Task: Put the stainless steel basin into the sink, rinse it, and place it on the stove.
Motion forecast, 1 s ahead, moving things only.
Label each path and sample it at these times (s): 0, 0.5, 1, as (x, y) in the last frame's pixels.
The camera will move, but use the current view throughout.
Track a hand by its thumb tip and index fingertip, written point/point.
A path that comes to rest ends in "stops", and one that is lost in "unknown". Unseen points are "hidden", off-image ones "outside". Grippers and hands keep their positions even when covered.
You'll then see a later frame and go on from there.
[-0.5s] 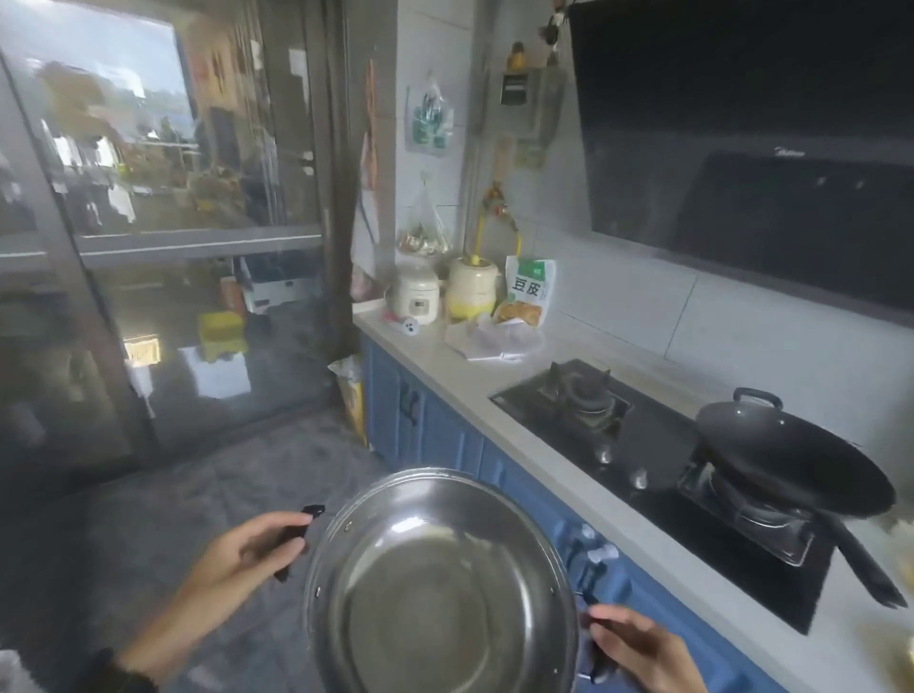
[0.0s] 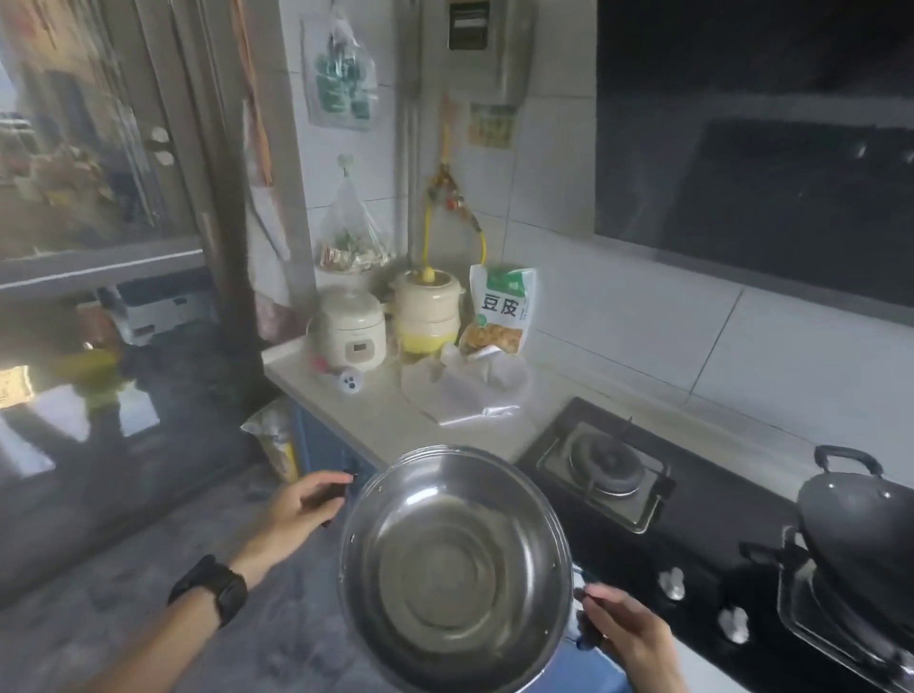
stainless steel basin with black handles: (454, 569) (454, 431) (455, 429)
left hand: (339, 510)/(352, 490) (383, 404)/(401, 387) (397, 397)/(412, 387)

